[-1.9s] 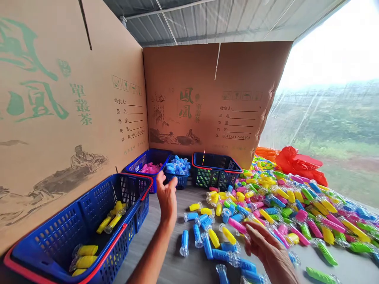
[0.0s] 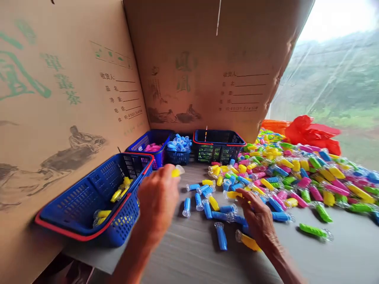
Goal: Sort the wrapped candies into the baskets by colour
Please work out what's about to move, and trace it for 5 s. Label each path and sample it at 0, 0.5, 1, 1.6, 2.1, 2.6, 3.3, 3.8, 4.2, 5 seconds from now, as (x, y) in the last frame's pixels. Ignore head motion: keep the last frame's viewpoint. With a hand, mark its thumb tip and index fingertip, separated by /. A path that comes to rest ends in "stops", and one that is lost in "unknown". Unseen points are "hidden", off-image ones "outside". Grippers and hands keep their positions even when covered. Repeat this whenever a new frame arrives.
yellow wrapped candy: (234, 195) (162, 169) hidden hidden hidden hidden hidden hidden hidden hidden
yellow wrapped candy: (208, 182) (208, 182) (208, 182) (212, 176) (139, 176) hidden hidden hidden hidden hidden
yellow wrapped candy: (249, 242) (249, 242) (249, 242) (249, 242) (249, 242) (252, 241) (256, 240) (196, 182) (187, 180) hidden
yellow wrapped candy: (245, 199) (245, 199) (245, 199) (245, 199) (245, 199) (245, 199) (245, 199) (245, 199) (247, 198) (170, 170)
left hand: (174, 176)/(173, 172) (123, 197)/(123, 204) (171, 216)/(177, 216) (222, 203)/(225, 195) unknown
right hand: (239, 196)/(234, 191) (160, 173)/(158, 167) (214, 180)/(206, 178) (216, 183)/(214, 176) (151, 178)/(142, 172) (233, 213)/(225, 209) (267, 239)/(254, 223) (253, 204)/(240, 201) (252, 201)/(246, 196) (174, 174)/(172, 170)

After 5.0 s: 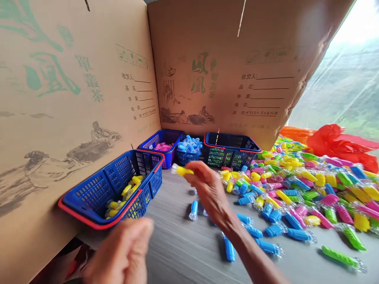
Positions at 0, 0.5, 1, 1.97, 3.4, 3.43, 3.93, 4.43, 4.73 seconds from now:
blue wrapped candy: (244, 219) (244, 219) (216, 184) (184, 145) hidden hidden hidden hidden hidden
blue wrapped candy: (268, 247) (268, 247) (262, 242) (251, 202) hidden hidden hidden hidden hidden
green wrapped candy: hidden hidden hidden hidden hidden hidden hidden (231, 191) (215, 176)
green wrapped candy: hidden hidden hidden hidden hidden hidden hidden (293, 189) (263, 138)
left hand: (148, 232)/(157, 226) (201, 239)/(208, 245) (244, 214)/(244, 214) (192, 154)/(189, 149) unknown
right hand: (187, 175)/(184, 171) (229, 222)/(220, 223) (270, 250)/(263, 238) (260, 208)/(257, 203) (320, 214)/(307, 202) (321, 211)/(306, 198) (303, 202)/(292, 197) (305, 194)/(294, 189) (267, 142)/(267, 136)

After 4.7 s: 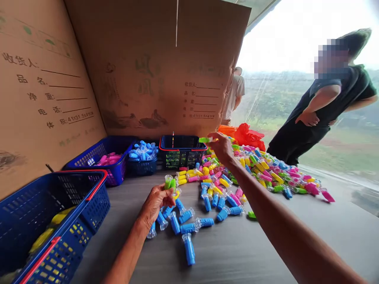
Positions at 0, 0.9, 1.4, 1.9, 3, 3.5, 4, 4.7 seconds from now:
green wrapped candy: (171, 184) (173, 140) hidden hidden hidden hidden hidden hidden
green wrapped candy: hidden (212, 187) (209, 178) hidden hidden hidden hidden hidden
yellow wrapped candy: (176, 194) (176, 194) (176, 194) (176, 194) (182, 203) hidden hidden hidden
yellow wrapped candy: hidden hidden hidden hidden (214, 184) (94, 204) hidden hidden
yellow wrapped candy: hidden (183, 184) (183, 184) (183, 184) (183, 184) (183, 184) (183, 184) (190, 200)
left hand: (175, 190)/(173, 192) (175, 150)/(173, 155) (156, 179)/(157, 180) (150, 201)/(153, 204) (175, 210)/(176, 209) unknown
right hand: (208, 143)/(208, 137) (214, 188)/(213, 186) (209, 179)/(208, 173) (182, 189)/(169, 185) (212, 186)/(211, 182) (80, 210)/(84, 200) (181, 215)/(176, 217) (196, 181)/(190, 173)

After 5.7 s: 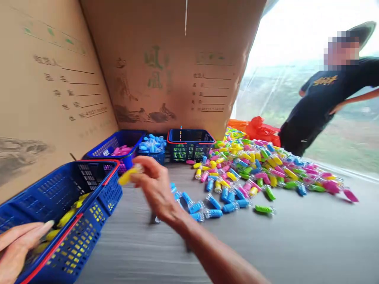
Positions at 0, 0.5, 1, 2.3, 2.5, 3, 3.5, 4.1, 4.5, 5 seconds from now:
yellow wrapped candy: hidden hidden hidden hidden hidden hidden (184, 175) (171, 180) (162, 183) (163, 182)
green wrapped candy: hidden hidden hidden (271, 193) (267, 191) (261, 192) (255, 190) (218, 170) (197, 130) hidden
right hand: (132, 175)/(130, 163) (142, 201)/(137, 197) (267, 212)/(260, 205) (274, 190)/(274, 184) (269, 194)/(264, 185) (262, 193)/(260, 193) (257, 193)/(257, 188) (222, 170)/(219, 175) (197, 126)/(200, 127) (228, 167)/(223, 165)

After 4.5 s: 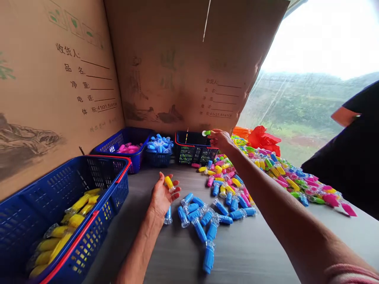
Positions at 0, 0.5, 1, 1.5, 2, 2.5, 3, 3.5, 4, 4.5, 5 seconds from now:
yellow wrapped candy: (169, 183) (171, 183) (175, 180) (180, 182) (180, 186) (177, 188) stops
green wrapped candy: hidden hidden hidden hidden hidden hidden (261, 193) (262, 195) (262, 195) (229, 148) hidden
left hand: (162, 174)/(172, 176) (178, 176)/(175, 178) (183, 182)/(178, 179) (188, 184)/(182, 183) (186, 188)/(181, 187) (185, 188)/(181, 189) (242, 188)/(242, 186) (261, 195)/(258, 191) (211, 139)/(205, 143) (181, 181)/(179, 179) (176, 181)/(174, 181)
right hand: (208, 129)/(209, 130) (233, 171)/(229, 169) (230, 192)/(223, 184) (265, 192)/(256, 185) (256, 191)/(248, 189) (252, 189)/(247, 188) (266, 199)/(265, 190) (264, 199)/(260, 192) (271, 203)/(262, 198) (232, 153)/(229, 150) (248, 179)/(246, 170)

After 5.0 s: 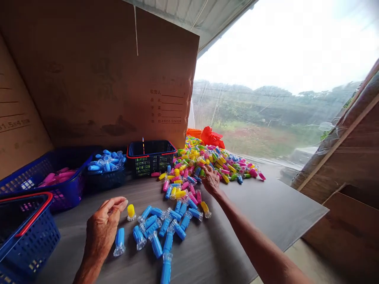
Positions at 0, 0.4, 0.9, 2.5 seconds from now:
green wrapped candy: (202, 173) (204, 179) (207, 189) hidden
left hand: (125, 203)/(126, 203) (126, 205)/(127, 205) (137, 203)/(138, 203) (115, 229)/(114, 221)
right hand: (202, 177)/(200, 170) (198, 179)/(197, 175) (209, 189)/(203, 181) (171, 155)/(171, 149)

